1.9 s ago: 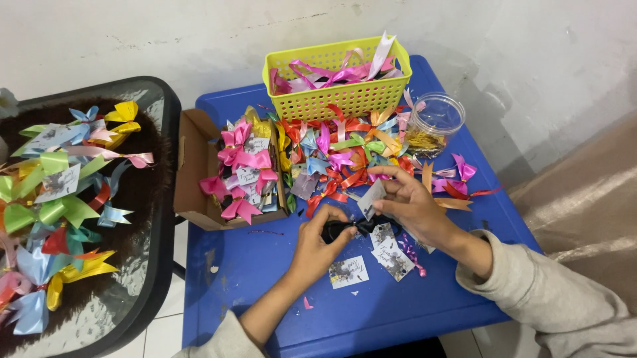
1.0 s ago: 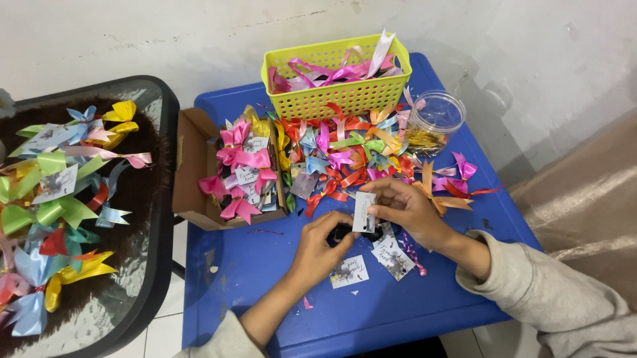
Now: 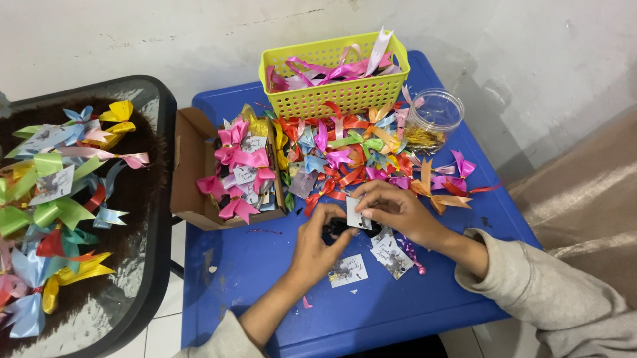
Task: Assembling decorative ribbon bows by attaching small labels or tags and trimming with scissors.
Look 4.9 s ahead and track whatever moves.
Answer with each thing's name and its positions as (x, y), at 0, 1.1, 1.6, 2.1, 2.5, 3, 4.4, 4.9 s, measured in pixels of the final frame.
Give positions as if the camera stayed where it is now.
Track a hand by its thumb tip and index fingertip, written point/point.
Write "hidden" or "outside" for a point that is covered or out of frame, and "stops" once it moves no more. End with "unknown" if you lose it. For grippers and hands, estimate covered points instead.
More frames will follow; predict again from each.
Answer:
small white printed tag: (358, 213) hidden hidden hidden hidden (346, 240) (360, 250) (359, 244)
left hand: (355, 232)/(343, 217) (350, 224)/(334, 241) (349, 223)/(355, 208) (343, 219)/(340, 217) (347, 219)/(341, 220) (347, 222)/(344, 219) (354, 231)/(354, 225) (355, 234)/(349, 208)
right hand: (362, 213)/(356, 209) (359, 221)/(350, 224) (360, 223)/(350, 222) (361, 221)/(356, 220) (360, 222)/(352, 221) (356, 227)/(351, 216) (356, 231)/(357, 227) (359, 226)/(358, 218)

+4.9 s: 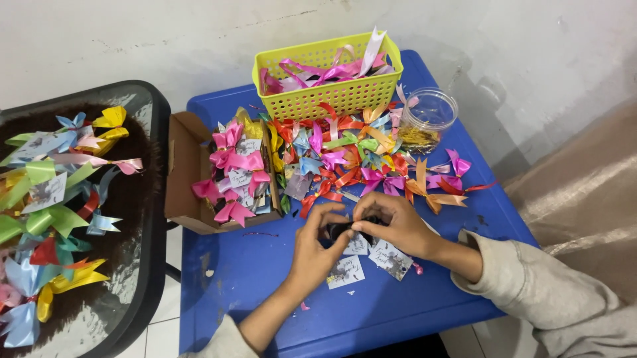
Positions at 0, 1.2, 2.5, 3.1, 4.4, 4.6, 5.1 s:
black ribbon bow: (344, 229) (346, 225) (309, 192) (233, 180) (233, 190) stops
small white printed tag: (355, 245) (355, 233) (321, 217) (250, 185) stops
left hand: (351, 235)/(344, 208) (352, 231)/(350, 207) (306, 199)/(299, 190) (216, 189)/(229, 182) (301, 196)/(275, 162) (341, 224)/(341, 193) (344, 229)/(350, 201)
right hand: (355, 227)/(354, 218) (356, 220)/(353, 219) (360, 215)/(351, 189) (358, 219)/(347, 199) (355, 215)/(344, 222) (360, 209)/(346, 218) (360, 208)/(349, 216)

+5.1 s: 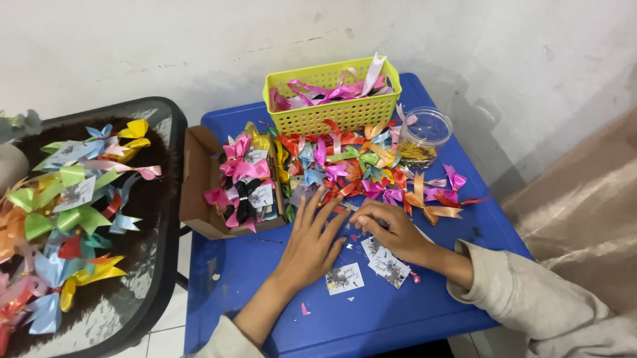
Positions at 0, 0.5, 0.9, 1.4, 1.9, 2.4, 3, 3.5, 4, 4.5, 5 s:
left hand: (345, 236)/(352, 209) (343, 238)/(350, 216) (344, 237)/(349, 218) (342, 237)/(349, 220) (342, 238)/(348, 220) (340, 235)/(346, 217) (344, 238)/(350, 221) stops
right hand: (361, 215)/(351, 223) (357, 124)/(354, 124) (331, 87)/(348, 108) (336, 67)/(339, 102) (345, 68)/(368, 89) (351, 74)/(347, 82) (277, 85)/(290, 109) (259, 98)/(274, 113) (281, 71)/(284, 94) (282, 81)/(302, 99) (247, 104)/(267, 102)

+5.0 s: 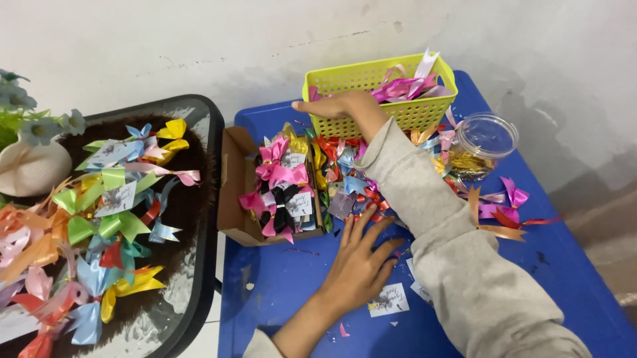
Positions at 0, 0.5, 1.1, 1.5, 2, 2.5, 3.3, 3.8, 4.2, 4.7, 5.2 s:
pink ribbon strip: hidden hidden hidden hidden hidden hidden (438, 66) (384, 133) (394, 252) (402, 227) (389, 258)
black ribbon strip: hidden (342, 93) (361, 94) (370, 90) (376, 81) (403, 98) stops
left hand: (394, 258)/(401, 244) (394, 258)/(402, 244) (393, 257)/(402, 243) (393, 257)/(403, 242) (393, 258)/(404, 244) (394, 258)/(404, 245) (394, 258)/(403, 245) (389, 247)/(384, 207) (393, 254)/(395, 248) (374, 240)/(379, 237) (380, 254)/(373, 257)
right hand: (290, 106)/(307, 102) (331, 80)/(328, 88) (351, 75)/(360, 78) (358, 60)/(377, 63) (382, 36)/(383, 28) (410, 67)/(411, 69) (462, 42)/(447, 43) (403, 175)/(400, 178) (404, 250)/(392, 248) (433, 212)/(430, 206) (398, 258)/(385, 240)

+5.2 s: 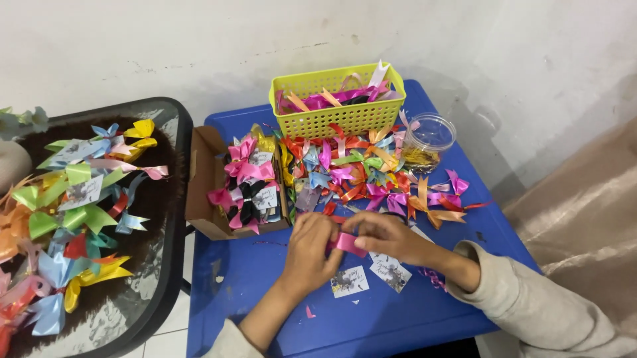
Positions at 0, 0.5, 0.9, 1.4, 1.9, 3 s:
pink ribbon strip: (347, 243) (352, 228) (348, 223) (344, 220) (351, 205) (346, 230)
left hand: (340, 241)/(334, 243) (326, 220)/(356, 212) (340, 228)/(356, 210) (345, 235)/(330, 235) (345, 236)/(341, 213) (338, 223)/(340, 231)
right hand: (355, 242)/(344, 227) (369, 218)/(364, 218) (378, 208)/(371, 206) (380, 203)/(374, 200) (371, 210)/(370, 207) (355, 233)/(357, 224)

